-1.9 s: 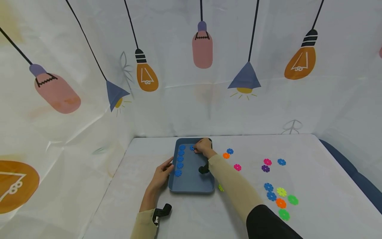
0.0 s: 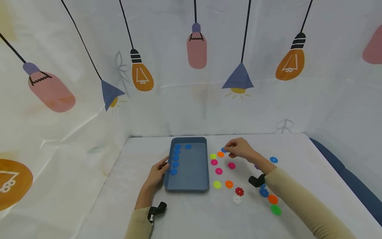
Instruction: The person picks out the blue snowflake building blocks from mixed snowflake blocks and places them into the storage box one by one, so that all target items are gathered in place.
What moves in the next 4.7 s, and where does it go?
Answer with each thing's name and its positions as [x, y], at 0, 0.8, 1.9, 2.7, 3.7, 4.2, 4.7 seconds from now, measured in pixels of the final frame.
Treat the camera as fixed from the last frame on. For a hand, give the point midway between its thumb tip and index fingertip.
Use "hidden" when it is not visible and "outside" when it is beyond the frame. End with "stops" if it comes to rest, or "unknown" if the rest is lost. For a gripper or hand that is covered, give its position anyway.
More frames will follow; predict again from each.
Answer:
blue snowflake block: [263, 186] [263, 186] [263, 186] [261, 184] [247, 177] [232, 174] [219, 170]
right hand: [226, 150] [263, 169] [266, 182] [263, 186] [247, 176] [232, 172] [218, 168]

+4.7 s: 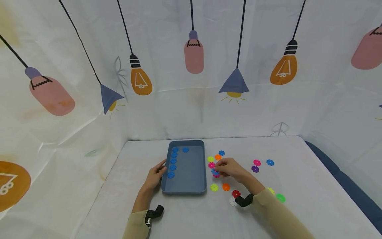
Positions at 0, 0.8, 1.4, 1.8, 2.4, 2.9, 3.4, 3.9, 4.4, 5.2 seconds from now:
blue snowflake block: [215, 172] [201, 166] [194, 162] [188, 155] [185, 154] stops
right hand: [215, 171] [201, 165] [194, 159] [188, 154] [186, 152] [186, 154] stops

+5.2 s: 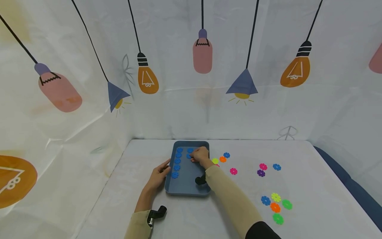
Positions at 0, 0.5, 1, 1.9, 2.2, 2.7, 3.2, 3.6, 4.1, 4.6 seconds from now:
blue snowflake block: [266, 200] [266, 200] [266, 200] [266, 200] [266, 200] [266, 200] [267, 200] [267, 199] [266, 199] [253, 192]
right hand: [191, 156] [191, 156] [192, 151] [233, 161] [253, 170] [270, 194] [270, 201] [269, 202] [268, 203] [254, 192]

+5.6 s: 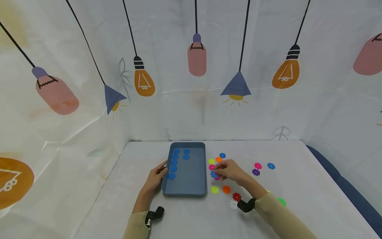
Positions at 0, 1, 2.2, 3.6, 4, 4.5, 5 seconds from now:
blue snowflake block: [214, 174] [194, 162] [186, 162] stops
right hand: [215, 173] [195, 160] [187, 161] [187, 163] [187, 164] [186, 162] [193, 156]

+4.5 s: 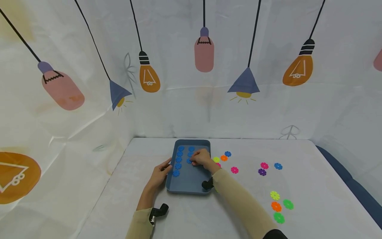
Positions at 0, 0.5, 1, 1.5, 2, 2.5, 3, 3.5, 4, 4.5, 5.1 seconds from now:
blue snowflake block: [228, 154] [228, 154] [228, 154] [228, 154] [228, 154] [228, 154] [229, 152] [227, 152] [219, 154] [209, 154] [199, 158]
right hand: [191, 160] [198, 154] [222, 150] [231, 152] [230, 155] [230, 156] [230, 155] [229, 152] [219, 153] [210, 153] [199, 157]

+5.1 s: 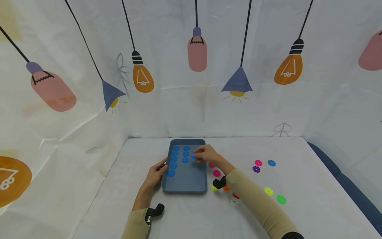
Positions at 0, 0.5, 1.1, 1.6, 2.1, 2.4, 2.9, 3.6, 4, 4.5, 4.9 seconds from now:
blue snowflake block: [194, 157] [189, 161] [185, 163] [184, 166] stops
right hand: [194, 156] [189, 159] [185, 162] [185, 165] [185, 166] [186, 166] [186, 167] [186, 167] [185, 161] [202, 150] [224, 148]

